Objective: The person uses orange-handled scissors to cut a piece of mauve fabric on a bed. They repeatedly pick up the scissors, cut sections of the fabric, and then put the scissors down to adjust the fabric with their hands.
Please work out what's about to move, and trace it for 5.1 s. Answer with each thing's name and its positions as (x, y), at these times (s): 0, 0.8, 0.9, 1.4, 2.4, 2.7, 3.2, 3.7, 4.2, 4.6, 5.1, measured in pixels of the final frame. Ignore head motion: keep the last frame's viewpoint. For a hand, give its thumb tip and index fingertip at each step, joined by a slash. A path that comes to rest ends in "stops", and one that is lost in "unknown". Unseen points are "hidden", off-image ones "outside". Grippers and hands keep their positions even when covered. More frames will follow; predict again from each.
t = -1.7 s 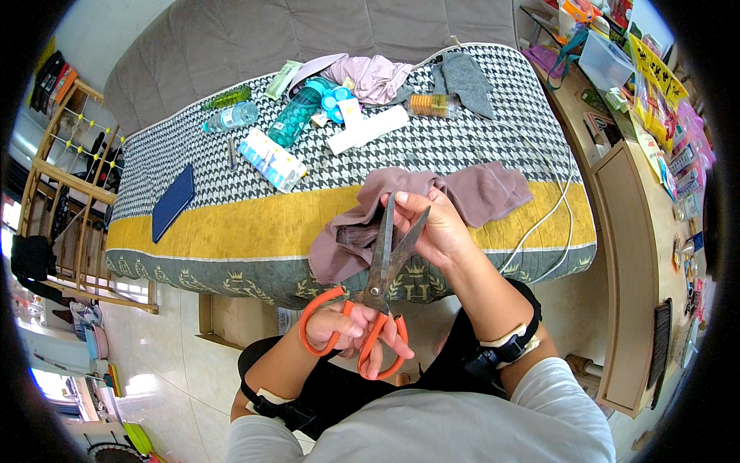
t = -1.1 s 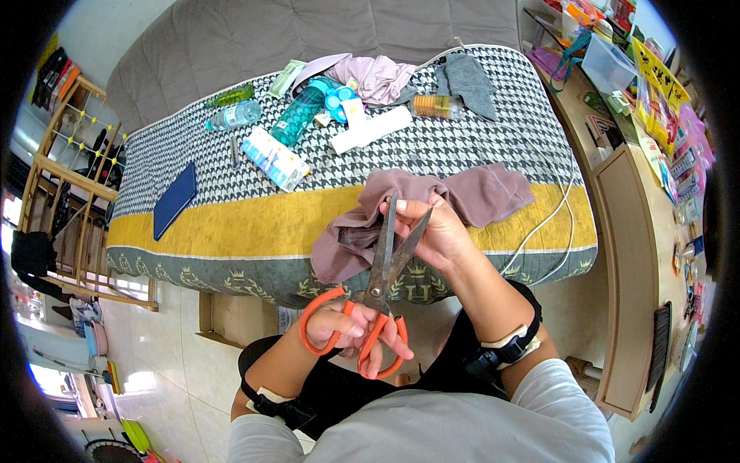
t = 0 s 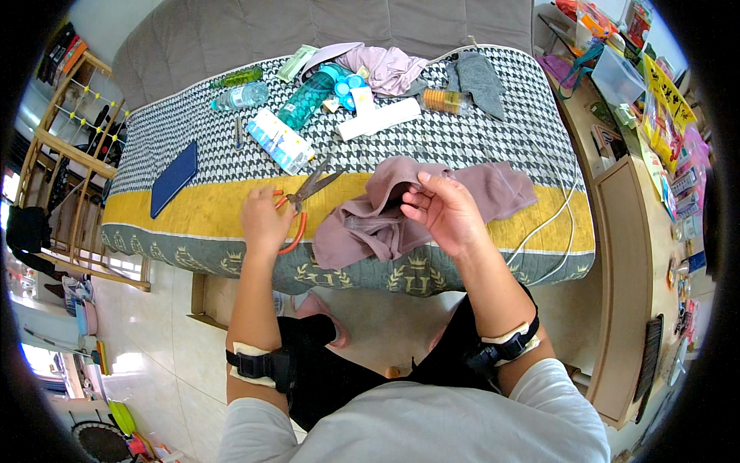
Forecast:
mauve fabric garment: (399, 214) (415, 195) (415, 194) (417, 195) (416, 198) (414, 197) (445, 190) (421, 216) (411, 221) (411, 223) (417, 216)
left hand: (291, 203)/(277, 187) (383, 207)/(382, 202) (391, 211)/(389, 206) (395, 201)/(395, 199) (392, 195)/(383, 195) (389, 192)/(381, 191) (396, 208)/(394, 195) (389, 199)/(392, 196) (385, 197)/(385, 196) (387, 201)/(386, 197) (394, 210)/(394, 199)
right hand: (427, 176)/(416, 182) (427, 179)/(423, 177) (425, 180)/(420, 176) (404, 206)/(402, 183) (402, 209)/(397, 190) (402, 207)/(395, 192) (414, 195)/(403, 199) (398, 211)/(406, 197) (403, 205)/(401, 202) (402, 203)/(405, 211) (415, 185)/(415, 198)

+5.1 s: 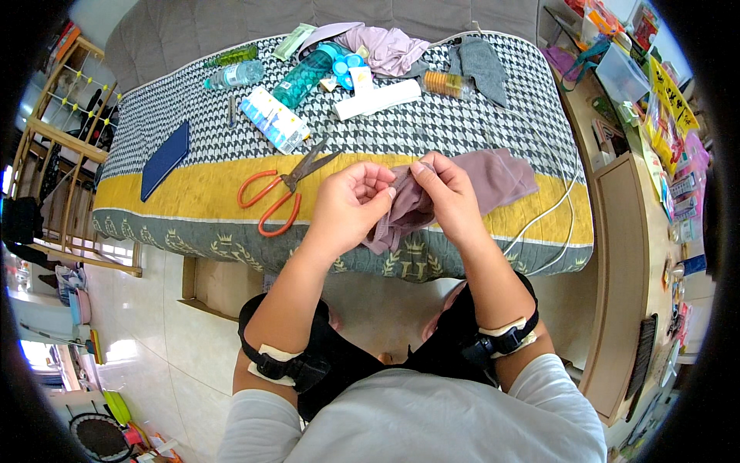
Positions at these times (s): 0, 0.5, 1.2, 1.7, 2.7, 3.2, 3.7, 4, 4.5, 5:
orange-handled scissors: (290, 181) (290, 181) (290, 181) (290, 181) (287, 173) (331, 231) (334, 230) (335, 229) (335, 225) (325, 220)
mauve fabric garment: (416, 199) (410, 202) (407, 203) (406, 199) (402, 207) (413, 206) (414, 208) (413, 209) (418, 207) (419, 204)
left hand: (392, 192)/(391, 181) (378, 178)/(380, 176) (382, 186)/(378, 176) (379, 190)/(376, 180) (285, 201)/(274, 180) (310, 262)/(315, 226) (312, 260)/(316, 226) (315, 258)/(318, 224) (315, 257)/(320, 224) (313, 251)/(313, 216)
right hand: (415, 166)/(414, 180) (410, 167)/(403, 181) (413, 179)/(410, 180) (402, 204)/(394, 184) (407, 195)/(394, 178) (413, 183)/(405, 169) (411, 184)/(405, 166) (410, 186)/(404, 167) (410, 183)/(402, 167) (412, 177)/(411, 160)

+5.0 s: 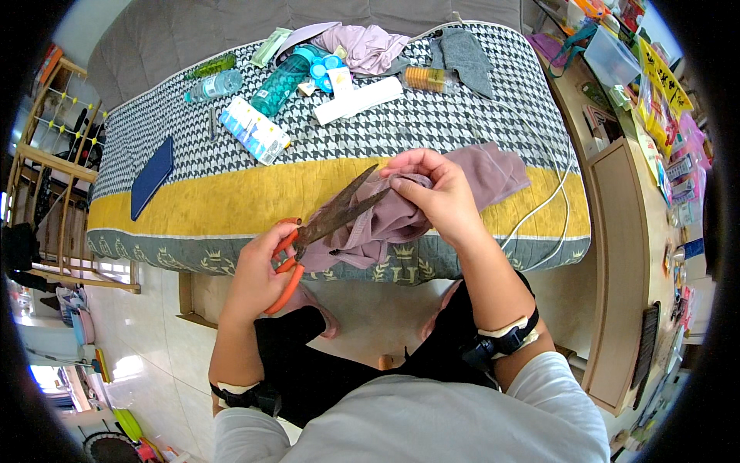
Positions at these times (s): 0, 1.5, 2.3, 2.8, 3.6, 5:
orange-handled scissors: (305, 235) (322, 182) (320, 185) (300, 208) (284, 223) (299, 222)
mauve fabric garment: (402, 211) (386, 223) (381, 219) (380, 220) (393, 220) (395, 217)
left hand: (298, 264)/(295, 229) (345, 220)/(345, 196) (347, 219)/(346, 198) (298, 234)/(287, 204) (254, 245)/(254, 207) (270, 236)/(269, 211)
right hand: (393, 182)/(391, 165) (369, 228)/(362, 221) (369, 226)/(361, 213) (377, 224)/(369, 203) (391, 207)/(385, 188) (392, 205)/(386, 184)

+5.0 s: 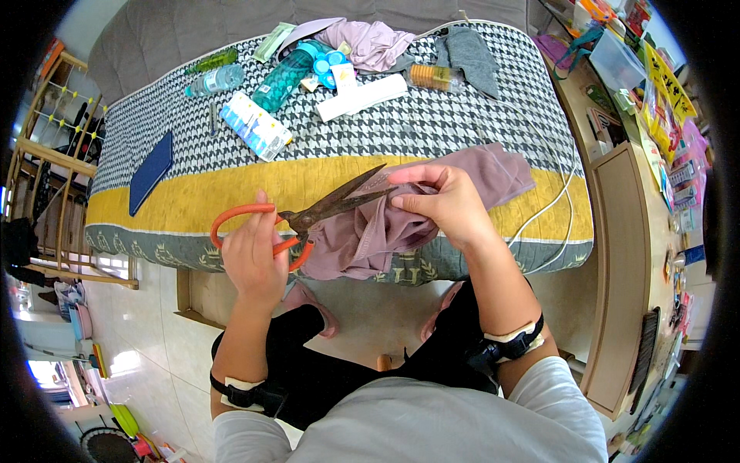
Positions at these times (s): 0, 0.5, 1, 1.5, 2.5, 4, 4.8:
orange-handled scissors: (301, 221) (302, 222) (296, 221) (302, 223) (308, 222) (273, 212) (347, 190)
left hand: (270, 235)/(270, 209) (273, 230)/(275, 212) (264, 227)/(267, 211) (274, 230)/(274, 214) (283, 227)/(281, 212) (259, 231)/(255, 210) (357, 214)/(340, 194)
right hand: (397, 205)/(391, 183) (398, 196)/(391, 179) (395, 197)/(390, 182) (395, 195)/(390, 181) (399, 189)/(395, 177) (397, 196)/(399, 188) (371, 219)/(373, 196)

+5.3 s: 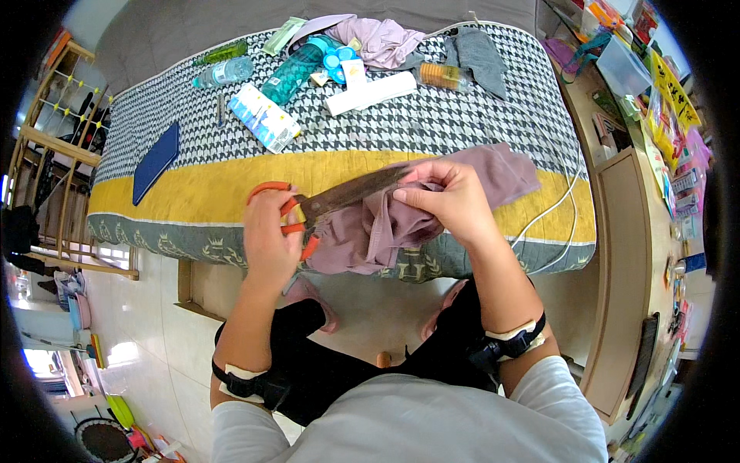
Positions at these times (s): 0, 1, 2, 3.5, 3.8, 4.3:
orange-handled scissors: (310, 208) (295, 207) (300, 208) (314, 216) (322, 221) (323, 223)
left hand: (294, 216)/(289, 193) (267, 218)/(268, 192) (268, 219)/(272, 193) (293, 234)/(291, 210) (300, 243)/(301, 221) (306, 237)/(300, 220)
right hand: (401, 194)/(401, 183) (403, 195)/(403, 181) (404, 193)/(401, 179) (398, 187)/(400, 182) (397, 179)/(401, 175) (399, 176)/(403, 178)

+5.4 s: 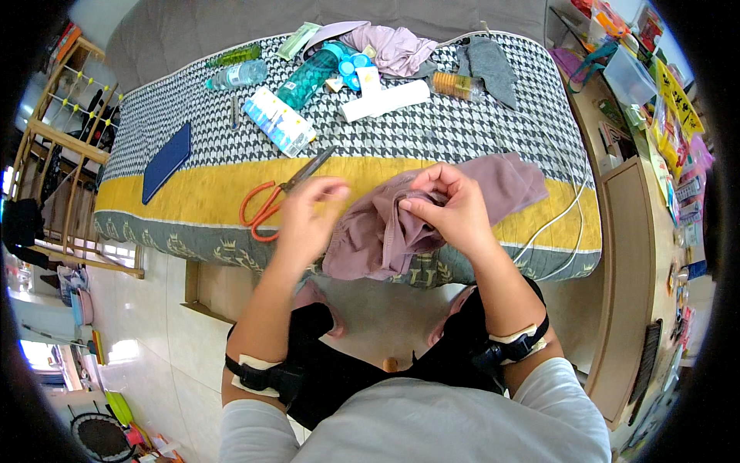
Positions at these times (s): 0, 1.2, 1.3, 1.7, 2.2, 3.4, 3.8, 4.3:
mauve fabric garment: (405, 220) (416, 226) (416, 228) (418, 228) (418, 219) (417, 217) (428, 207) (409, 202)
left hand: (344, 193)/(340, 185) (400, 195)/(396, 197) (399, 190)/(393, 194) (401, 194)/(395, 197) (400, 195)/(395, 190) (405, 206)/(404, 202) (385, 206)/(392, 191) (327, 165)/(331, 160)
right hand: (408, 204)/(416, 188) (405, 208)/(411, 186) (404, 214)/(410, 191) (406, 214)/(411, 193) (424, 191)/(422, 182) (431, 189)/(434, 182) (461, 167)/(463, 158) (453, 169)/(448, 165)

